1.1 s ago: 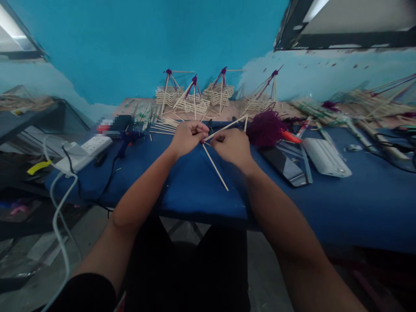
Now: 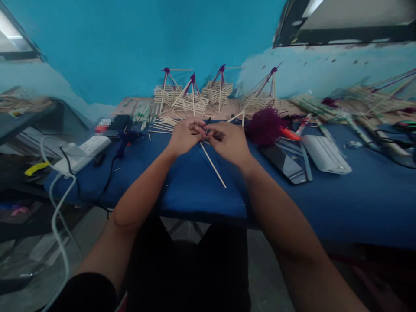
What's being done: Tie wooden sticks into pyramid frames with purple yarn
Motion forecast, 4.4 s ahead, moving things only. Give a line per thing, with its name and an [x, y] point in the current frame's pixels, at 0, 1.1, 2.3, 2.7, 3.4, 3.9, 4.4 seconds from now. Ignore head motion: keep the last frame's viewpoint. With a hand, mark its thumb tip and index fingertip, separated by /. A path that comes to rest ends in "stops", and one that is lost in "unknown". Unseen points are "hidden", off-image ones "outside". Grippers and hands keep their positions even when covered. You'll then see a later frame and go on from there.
left hand: [202, 138]/[204, 127] [203, 137]/[206, 129] [204, 136]/[203, 116] [204, 137]/[206, 117] [201, 136]/[204, 125] [202, 134]/[204, 125] [203, 136]/[208, 124]
right hand: [209, 138]/[200, 131] [209, 136]/[207, 138] [210, 131]/[211, 127] [210, 134]/[205, 133] stops

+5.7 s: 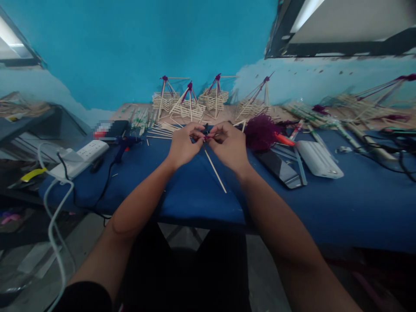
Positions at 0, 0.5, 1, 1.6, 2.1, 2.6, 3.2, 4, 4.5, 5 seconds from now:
purple yarn strand: [206, 140] [206, 140] [205, 140] [207, 139] [204, 141] [192, 150] [192, 155] [191, 154] [194, 153] [195, 153]
left hand: [201, 140]/[205, 131] [201, 140]/[203, 131] [200, 139]/[204, 127] [203, 139]/[204, 129] [196, 138]/[202, 128] [182, 150]/[193, 141] [183, 154]/[191, 155] [184, 154]/[190, 153] [191, 154]/[191, 155] [194, 154]/[196, 153]
right hand: [209, 140]/[209, 134] [207, 139]/[208, 135] [206, 141]/[208, 136] [208, 138]/[209, 132] [209, 140]/[209, 135] [204, 150]/[200, 149] [201, 154]/[194, 154] stops

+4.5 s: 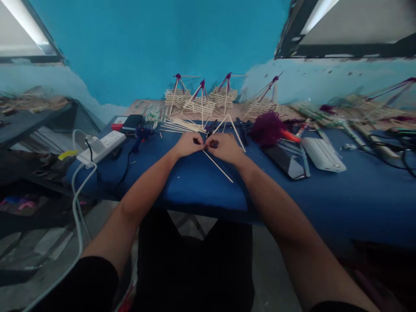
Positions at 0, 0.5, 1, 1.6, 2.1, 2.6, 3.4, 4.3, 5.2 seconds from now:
left hand: [202, 147]/[201, 148] [204, 147]/[206, 146] [204, 147]/[206, 147] [205, 146]/[207, 125] [204, 146]/[204, 126] [206, 147]/[202, 123] [203, 147]/[208, 129] [203, 147]/[209, 139] [203, 147]/[213, 134]

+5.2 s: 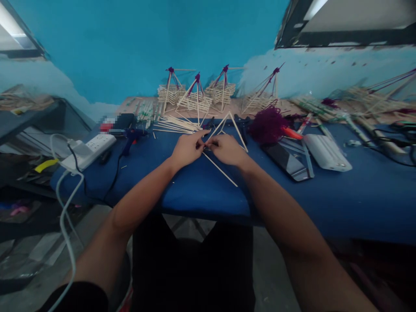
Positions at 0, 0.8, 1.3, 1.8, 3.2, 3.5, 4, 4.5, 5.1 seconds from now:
left hand: [199, 147]/[210, 133] [199, 148]/[209, 135] [197, 149]/[208, 136] [196, 150]/[207, 138] [200, 151]/[208, 142] [200, 149]/[208, 137] [201, 147]/[206, 135] [198, 150]/[203, 139] [200, 146]/[202, 135]

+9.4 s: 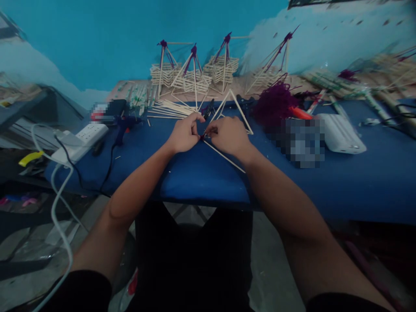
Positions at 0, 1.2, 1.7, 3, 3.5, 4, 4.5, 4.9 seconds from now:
left hand: [194, 139]/[204, 125] [199, 141]/[202, 137] [202, 142]/[205, 142] [197, 138]/[200, 139] [199, 138]/[201, 140] [199, 145]/[201, 146] [202, 135]/[202, 134] [204, 135]/[205, 134]

